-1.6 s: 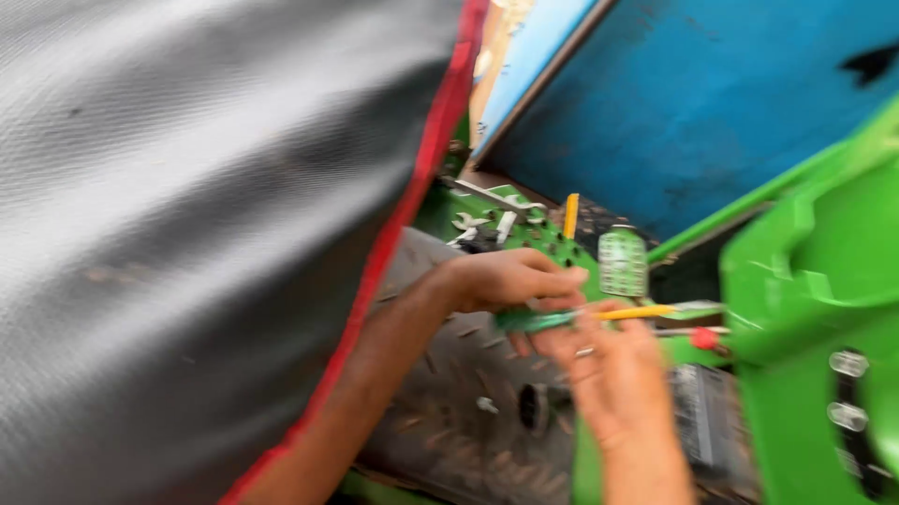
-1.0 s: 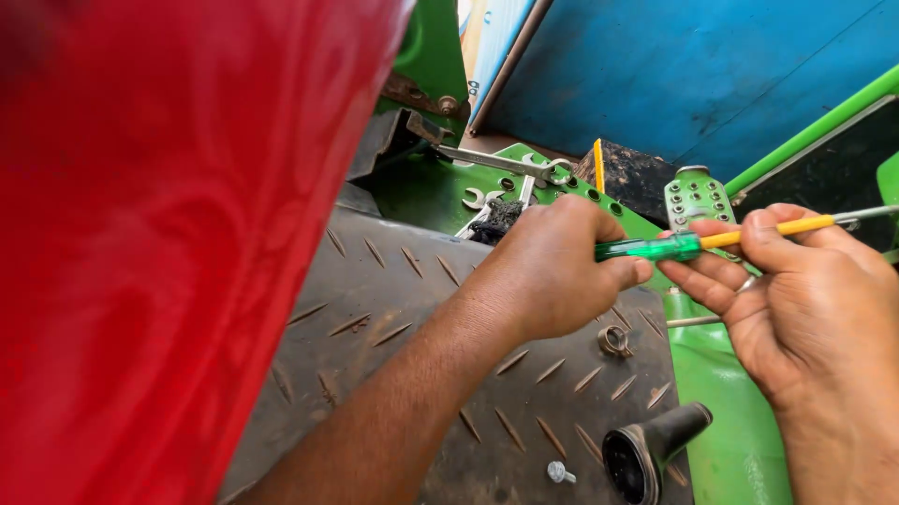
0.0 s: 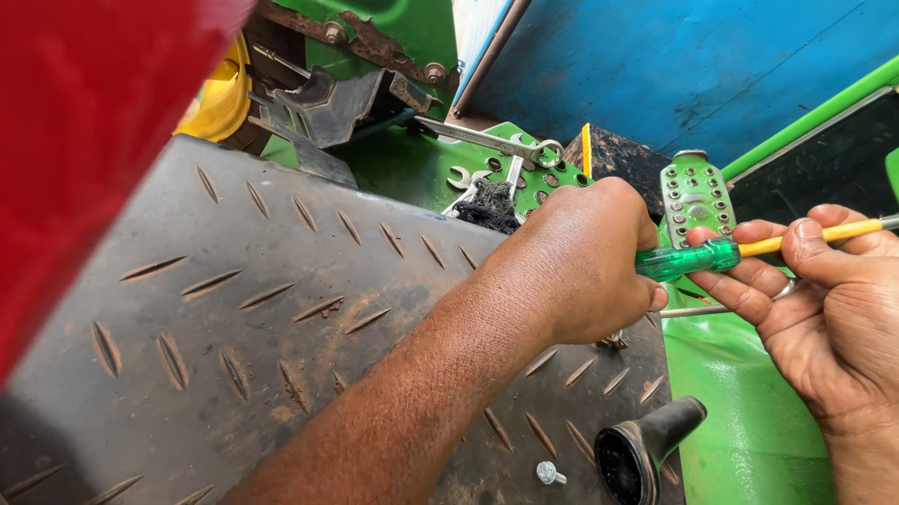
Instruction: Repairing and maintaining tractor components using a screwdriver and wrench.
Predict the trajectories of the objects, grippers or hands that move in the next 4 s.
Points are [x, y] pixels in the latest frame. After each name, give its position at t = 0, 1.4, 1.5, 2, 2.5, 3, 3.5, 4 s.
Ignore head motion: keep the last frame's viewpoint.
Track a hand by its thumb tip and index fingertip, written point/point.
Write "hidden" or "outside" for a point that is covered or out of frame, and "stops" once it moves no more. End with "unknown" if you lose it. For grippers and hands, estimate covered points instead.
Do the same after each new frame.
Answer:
screwdriver with green handle and yellow shaft: [742, 250] [768, 192] [780, 199] [787, 199] [738, 190] [764, 189] [738, 185] [731, 196]
left hand: [654, 308]/[646, 269] [692, 192]/[685, 191] [749, 200]/[711, 183] [677, 128]/[641, 190] [552, 78]/[594, 89] [591, 27]/[611, 6] [582, 37]/[588, 7] [571, 23]/outside
right hand: [802, 220]/[809, 207] [815, 195]/[837, 211] [824, 193]/[859, 192] [807, 243]/outside [622, 178]/[625, 188] [632, 180]/[631, 162] [597, 181]/[612, 178] [575, 205]/[586, 187]

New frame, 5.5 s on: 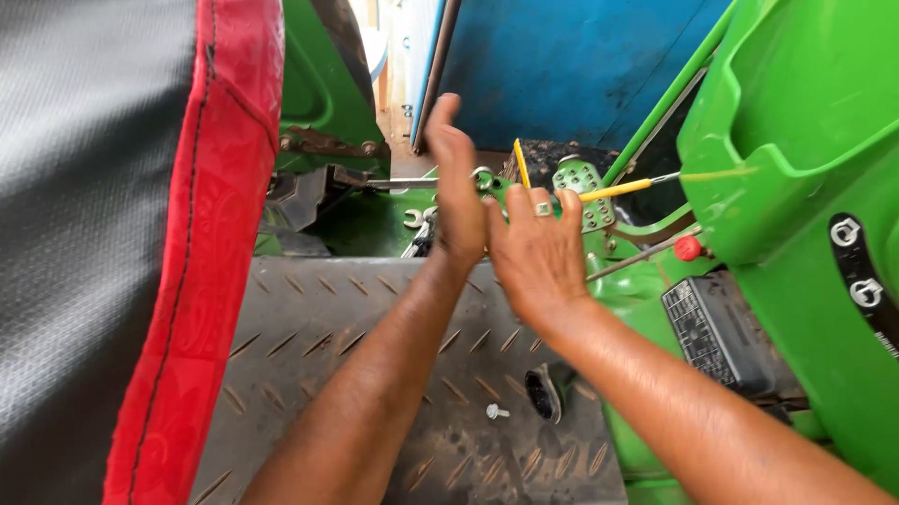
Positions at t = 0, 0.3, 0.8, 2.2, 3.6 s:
screwdriver with green handle and yellow shaft: [580, 198] [585, 204] [583, 203] [597, 202] [610, 229]
left hand: [437, 133]/[444, 103] [444, 140]/[456, 108] [448, 147]/[455, 112] [591, 202]/[548, 215] [580, 207]/[590, 241]
right hand: [500, 222]/[493, 203] [513, 275]/[507, 250] [505, 250]/[504, 240] [655, 181]/[641, 186] [643, 193]/[644, 187]

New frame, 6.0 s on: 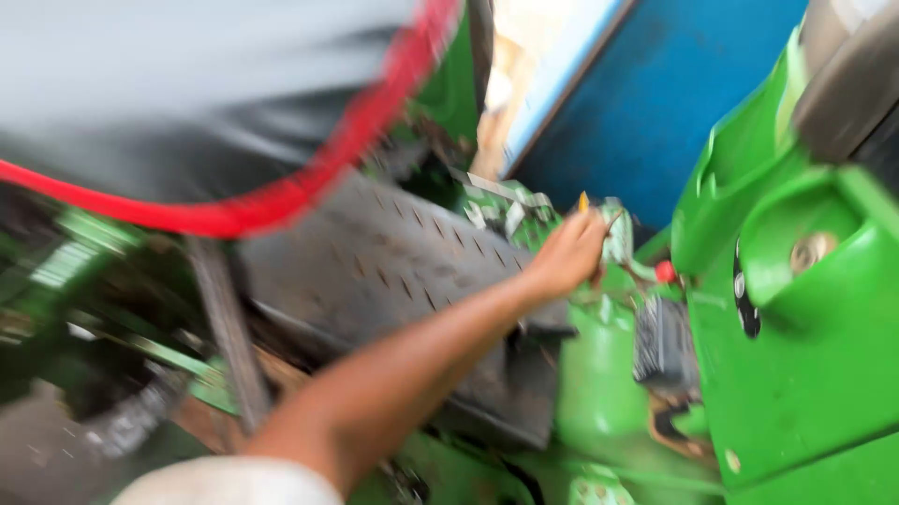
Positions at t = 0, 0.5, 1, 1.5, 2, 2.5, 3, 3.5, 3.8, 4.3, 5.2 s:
screwdriver with green handle and yellow shaft: hidden hidden hidden outside [561, 503] [557, 485] [579, 458] [603, 484] [606, 484] [615, 496] [600, 471]
left hand: [603, 218]/[605, 241] outside outside outside/[474, 489] outside/[492, 480] outside/[477, 461] [511, 453]/[511, 427] [483, 369]/[526, 372] [479, 361]/[522, 357] [497, 366]/[541, 396] [470, 334]/[514, 329]

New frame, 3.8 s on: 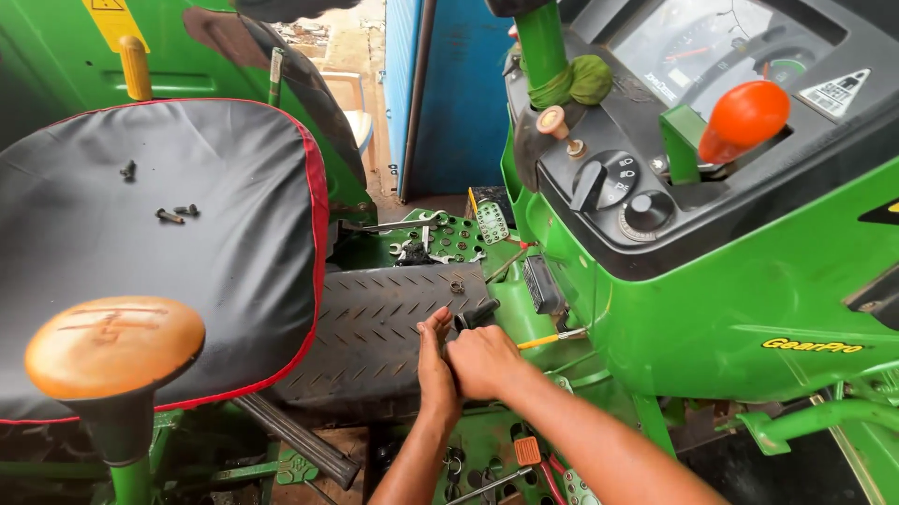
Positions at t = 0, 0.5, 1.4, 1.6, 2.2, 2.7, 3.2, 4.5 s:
left hand: [421, 326]/[447, 309] [434, 322]/[470, 324] [407, 315]/[433, 297] [424, 332]/[450, 320] [448, 372]/[435, 350] [449, 381]/[447, 369] [445, 352]/[453, 396] [458, 383]/[457, 379]
right hand: [461, 365]/[465, 361] [473, 367]/[465, 351] [466, 365]/[458, 355] [466, 369]/[466, 362] [464, 360]/[468, 356] [461, 378]/[467, 363] [494, 370]/[497, 364] [484, 360]/[486, 350]

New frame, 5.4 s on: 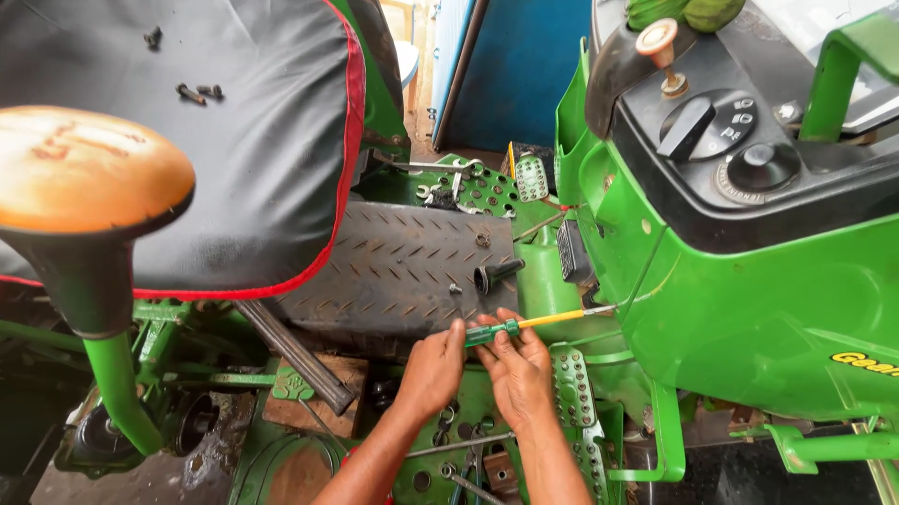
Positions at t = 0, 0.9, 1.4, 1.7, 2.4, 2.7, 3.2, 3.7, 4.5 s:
left hand: [462, 324]/[463, 345] [457, 323]/[465, 365] [472, 353]/[464, 352] [477, 333]/[467, 370] [512, 380]/[500, 361] [506, 353]/[498, 344] [507, 352]/[502, 345] [504, 370]/[489, 355] [490, 330]/[488, 324]
right hand: [500, 330]/[501, 313] [498, 335]/[502, 318] [504, 339]/[506, 326] [518, 329]/[506, 322] [558, 317]/[537, 315] [564, 312]/[544, 313] [566, 305]/[544, 310] [564, 301]/[543, 310] [581, 299]/[559, 300]

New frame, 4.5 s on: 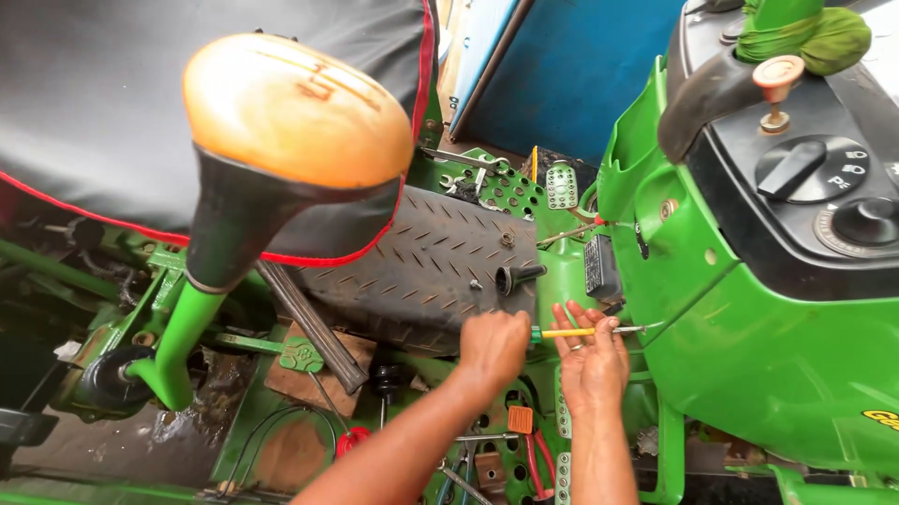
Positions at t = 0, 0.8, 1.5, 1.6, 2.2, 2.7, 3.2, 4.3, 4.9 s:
left hand: [516, 334]/[515, 328] [501, 317]/[503, 308] [484, 309]/[474, 344] [481, 304]/[473, 344] [487, 315]/[480, 336] [491, 324]/[487, 311] [482, 300]/[475, 340] [494, 331]/[498, 343] [491, 324]/[499, 338]
right hand: [613, 318]/[589, 315] [575, 318]/[578, 313] [529, 325]/[535, 307] [525, 323]/[531, 313] [524, 320]/[527, 309] [532, 318]/[533, 307] [536, 317]/[531, 308] [530, 328]/[543, 321] [533, 343]/[546, 324]

